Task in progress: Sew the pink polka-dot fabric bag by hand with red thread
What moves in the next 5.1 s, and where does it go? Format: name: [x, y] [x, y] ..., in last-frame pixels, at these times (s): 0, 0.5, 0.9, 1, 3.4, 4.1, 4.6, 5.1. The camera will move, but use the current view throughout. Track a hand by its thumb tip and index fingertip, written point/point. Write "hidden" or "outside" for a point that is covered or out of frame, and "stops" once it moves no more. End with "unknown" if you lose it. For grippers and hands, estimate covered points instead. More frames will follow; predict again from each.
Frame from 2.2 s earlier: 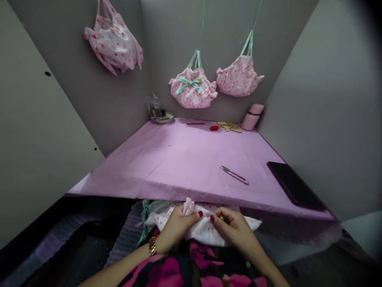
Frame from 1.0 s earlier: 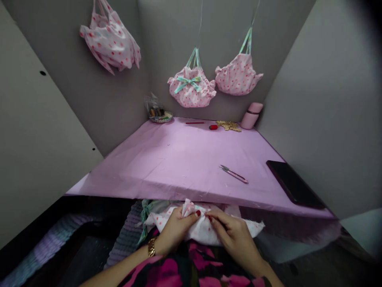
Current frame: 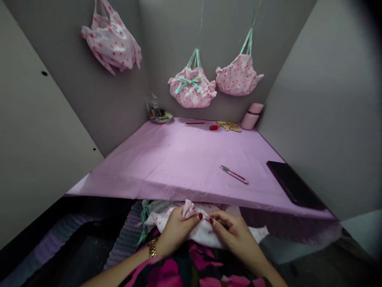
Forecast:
needle with red thread: [208, 216] [208, 216] [209, 216] [209, 216] [221, 212] [246, 227] [228, 219] [215, 214]
right hand: [211, 220]/[203, 218] [210, 219]/[205, 222] [210, 219]/[207, 222] [210, 219]/[208, 222] [230, 216]/[229, 216] [282, 232]/[278, 239] unknown

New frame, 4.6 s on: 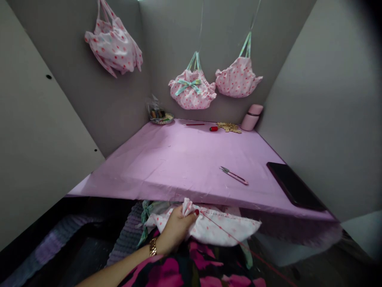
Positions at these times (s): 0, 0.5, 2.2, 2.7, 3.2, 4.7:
needle with red thread: [228, 220] [215, 215] hidden hidden [241, 221] [206, 216]

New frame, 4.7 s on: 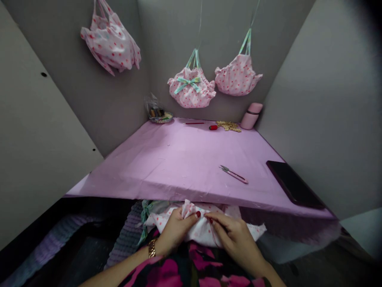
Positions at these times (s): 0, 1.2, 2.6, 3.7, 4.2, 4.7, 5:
needle with red thread: [205, 215] [208, 218] [207, 218] [236, 217] [241, 220] [246, 223] [208, 214]
right hand: [214, 222]/[203, 217] [211, 222]/[203, 220] [209, 219]/[208, 223] [263, 207]/[261, 210] unknown

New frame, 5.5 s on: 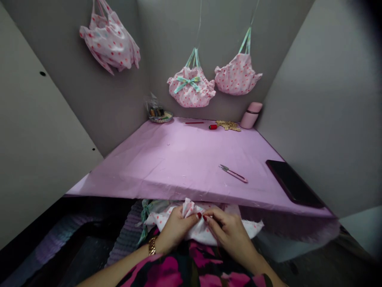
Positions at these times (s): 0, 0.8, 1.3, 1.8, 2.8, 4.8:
right hand: [207, 216]/[201, 219] [207, 217]/[205, 224] [207, 217]/[204, 223] [207, 215]/[203, 221] [206, 216]/[201, 207] unknown

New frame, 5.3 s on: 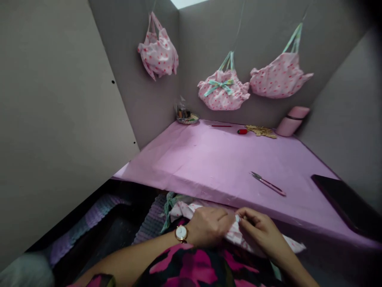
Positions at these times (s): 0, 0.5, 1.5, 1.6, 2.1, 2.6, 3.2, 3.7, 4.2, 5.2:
pink polka-dot fabric bag: [233, 230] [226, 223] [230, 227] [230, 227] [229, 228] [229, 228] [229, 229] [229, 228] [228, 228] [232, 229]
needle with red thread: [237, 215] [236, 213] [233, 215] [232, 216] [232, 217] [232, 218] [232, 219] [233, 217] [233, 217] [290, 221]
left hand: [229, 225]/[233, 223] [220, 212]/[224, 216] [227, 214]/[226, 217] [227, 215]/[226, 217] [229, 217]/[227, 220] [227, 217]/[222, 220] [226, 217]/[222, 219] [227, 214]/[223, 217] [228, 215]/[225, 218] [227, 217]/[226, 220]
right hand: [235, 218]/[235, 223] [236, 211]/[234, 214] [239, 221]/[227, 216] [238, 221]/[228, 217] [237, 221]/[230, 209] [236, 221]/[233, 226] [235, 221]/[233, 227] [235, 219]/[233, 226] [234, 218]/[230, 219] [336, 218]/[333, 220]

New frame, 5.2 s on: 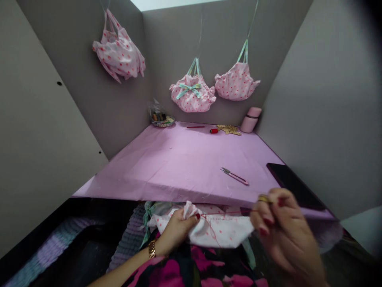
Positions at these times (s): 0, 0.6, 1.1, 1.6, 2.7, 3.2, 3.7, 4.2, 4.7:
needle with red thread: [245, 211] [235, 214] [229, 215] [205, 216] [205, 217] [206, 216] [204, 216] [205, 219] [205, 219]

